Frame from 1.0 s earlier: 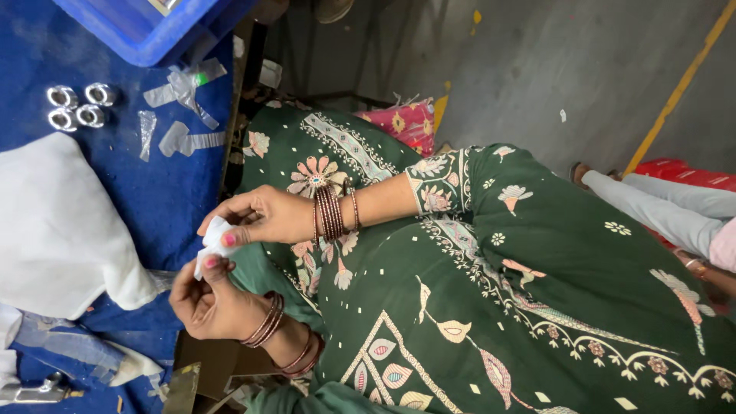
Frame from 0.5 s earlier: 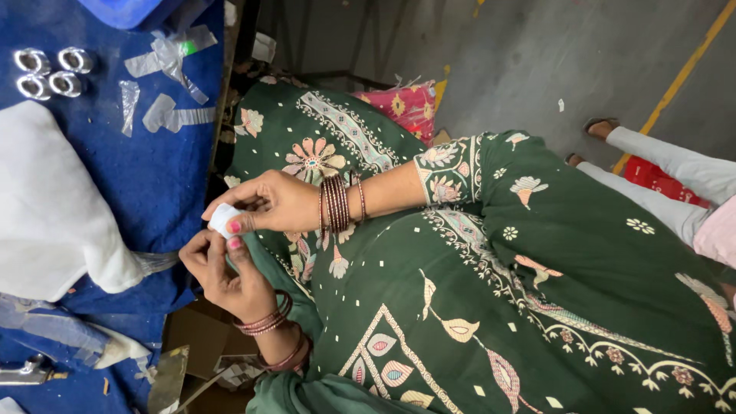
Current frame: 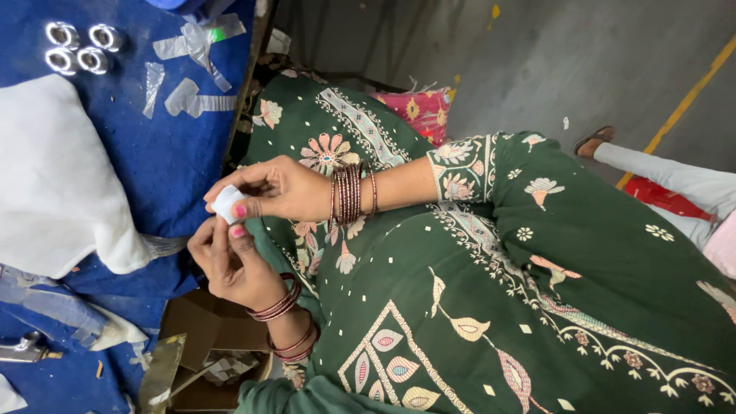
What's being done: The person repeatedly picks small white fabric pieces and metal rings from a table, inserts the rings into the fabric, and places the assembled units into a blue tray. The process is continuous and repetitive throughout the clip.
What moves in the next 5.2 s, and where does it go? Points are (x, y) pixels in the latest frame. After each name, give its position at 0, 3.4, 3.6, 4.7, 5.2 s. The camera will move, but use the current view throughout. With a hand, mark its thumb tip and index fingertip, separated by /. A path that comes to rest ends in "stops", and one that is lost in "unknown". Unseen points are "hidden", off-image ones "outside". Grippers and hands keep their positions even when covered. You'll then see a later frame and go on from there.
left hand: (238, 226)/(222, 216) (192, 194)/(156, 175) (191, 196)/(154, 172) (287, 182)/(260, 147) (292, 185)/(264, 150)

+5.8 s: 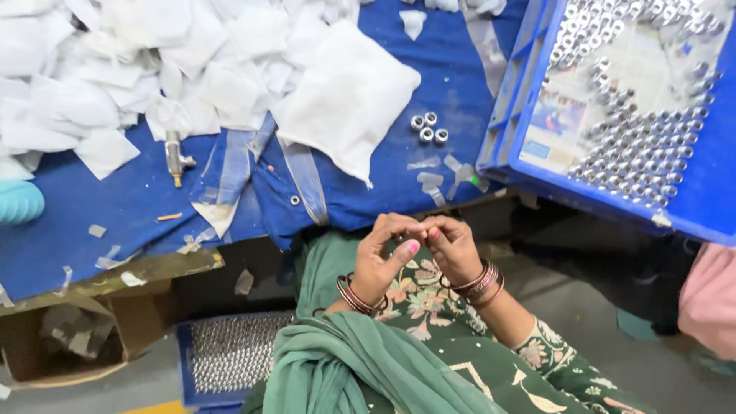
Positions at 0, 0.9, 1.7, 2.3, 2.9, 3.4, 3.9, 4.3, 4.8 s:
left hand: (417, 246)/(419, 230) (410, 241)/(407, 233) (411, 247)/(407, 240) (409, 247)/(404, 241) unknown
right hand: (434, 233)/(423, 228) (423, 236)/(418, 231) (423, 246)/(426, 242) (426, 248)/(423, 238) (425, 247)/(423, 241) (426, 250)/(430, 245) (430, 256)/(435, 250) (438, 256)/(442, 256) (424, 249)/(416, 236)

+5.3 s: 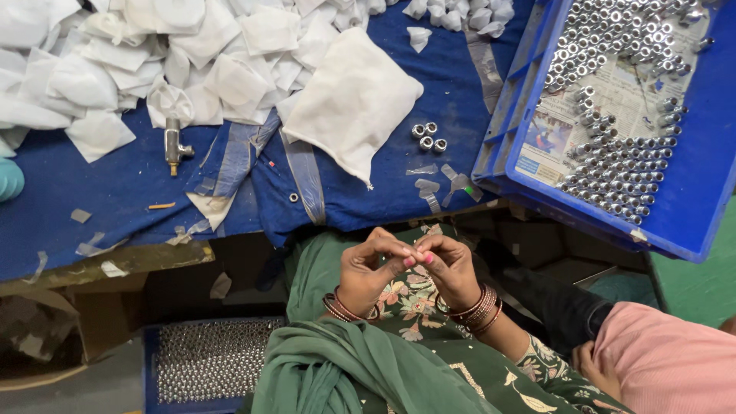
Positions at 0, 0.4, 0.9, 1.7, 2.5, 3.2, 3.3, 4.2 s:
left hand: (412, 262)/(408, 254) (416, 262)/(414, 254) (422, 267)/(421, 260) (390, 253)/(396, 245) (339, 201)/(339, 189) (346, 147)/(346, 136) (356, 127)/(351, 118) (351, 143)/(342, 138)
right hand: (428, 256)/(420, 251) (427, 258)/(426, 255) (435, 263)/(437, 259) (406, 249)/(399, 236) (409, 229)/(408, 225) (379, 114)/(383, 112) (383, 108)/(386, 108) (377, 116)/(357, 91)

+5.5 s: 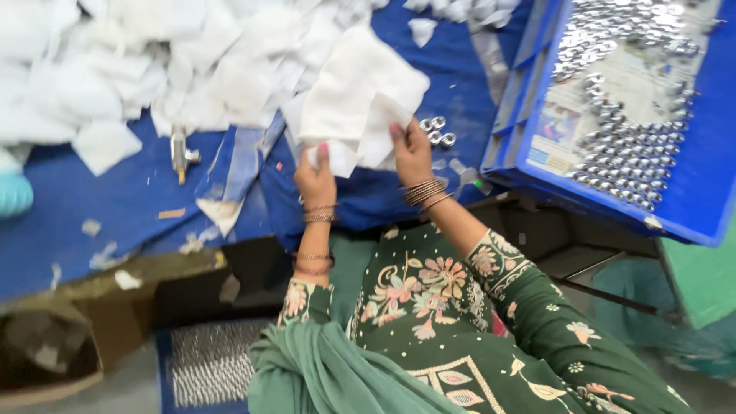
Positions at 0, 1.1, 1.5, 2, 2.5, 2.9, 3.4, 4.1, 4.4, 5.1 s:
bunch of small white fabric pouches: (337, 156) (361, 207) (359, 208) (358, 213) (328, 244) (358, 237) (346, 241) (361, 227) (376, 235) (380, 238)
small white fabric pouch: hidden hidden hidden hidden (384, 216) (376, 219) (384, 203) (362, 198) (361, 209) (366, 213)
left hand: (326, 142)/(321, 142) (340, 216)/(340, 218) (341, 217)/(336, 220) (360, 225)/(358, 226) (332, 227)/(334, 219) (375, 233)/(371, 224) (358, 225)/(355, 230) (386, 220)/(368, 225) (393, 226)/(381, 222) (392, 230)/(384, 228)
right hand: (389, 118)/(387, 105) (387, 199)/(381, 192) (386, 204)/(386, 194) (367, 222)/(361, 205) (381, 218)/(370, 199) (379, 226)/(370, 197) (392, 210)/(398, 187) (377, 215)/(378, 197) (383, 218)/(371, 210) (389, 219)/(378, 213)

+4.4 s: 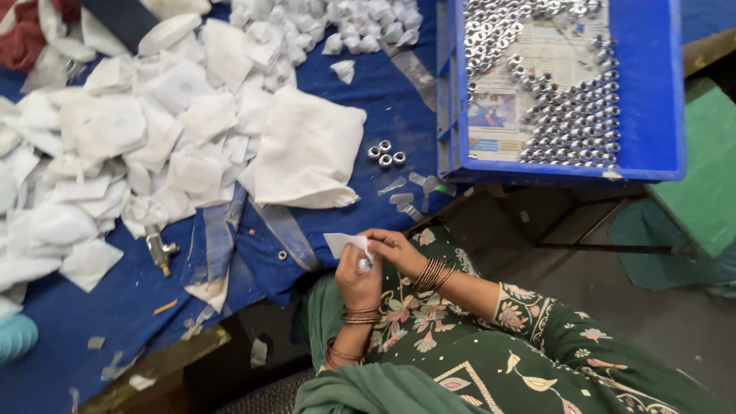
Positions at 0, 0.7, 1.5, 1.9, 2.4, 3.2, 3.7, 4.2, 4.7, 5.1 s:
bunch of small white fabric pouches: (365, 265) (370, 266) (373, 277) (353, 285) (359, 297) (366, 272) (380, 283) (346, 258) hidden hidden
small white fabric pouch: (345, 244) (350, 246) (353, 237) (370, 238) (379, 243) (359, 232) (370, 246) (385, 194) (387, 233) (383, 215)
chrome metal ring: (385, 161) (385, 161) (385, 161) (385, 161) (385, 161) (385, 161) (385, 161) (385, 161) (385, 163) (372, 210)
left hand: (378, 251)/(365, 251) (379, 254)/(371, 255) (372, 254)/(372, 251) (349, 253)/(344, 239) (370, 268)/(369, 264) (380, 254)/(373, 248) (371, 252)/(372, 249) (350, 253)/(354, 238) (387, 177)/(385, 163) (370, 203)/(363, 204)
right hand: (368, 245)/(356, 240) (373, 245)/(362, 242) (377, 250)/(365, 244) (386, 235)/(379, 234) (393, 220)/(387, 219) (382, 241)/(381, 231) (378, 252)/(374, 238) (403, 219)/(384, 205) (404, 232)/(385, 222) (403, 230)/(385, 224)

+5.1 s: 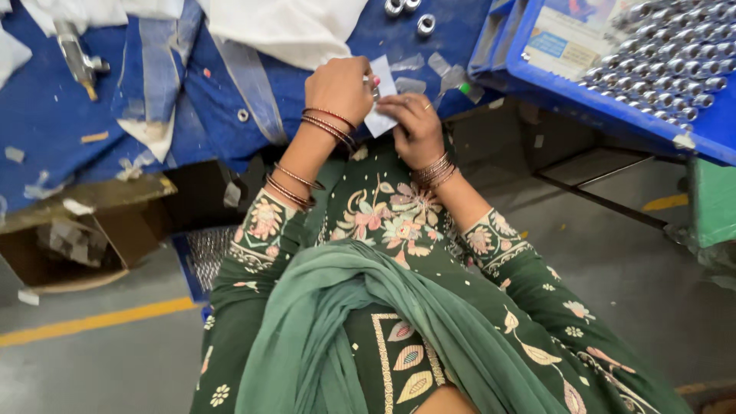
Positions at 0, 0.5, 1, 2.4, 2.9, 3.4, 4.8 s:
bunch of small white fabric pouches: hidden hidden (357, 143) (343, 163) (369, 182) (377, 185) (339, 180)
small white fabric pouch: (382, 95) (380, 92) (377, 100) (383, 156) (404, 160) (404, 153) (387, 125)
chrome metal ring: (371, 84) (357, 78) (382, 123) hidden hidden hidden hidden
left hand: (373, 74)/(364, 73) (357, 87)/(361, 63) (375, 129)/(365, 129) (369, 154)/(362, 136) (397, 173)/(399, 158) (392, 173)/(394, 154) (350, 153)/(350, 132)
right hand: (400, 122)/(381, 108) (403, 118)/(385, 107) (400, 121)/(387, 99) (397, 155)/(391, 127) (403, 167)/(402, 139) (407, 162)/(407, 136) (398, 117)/(388, 102)

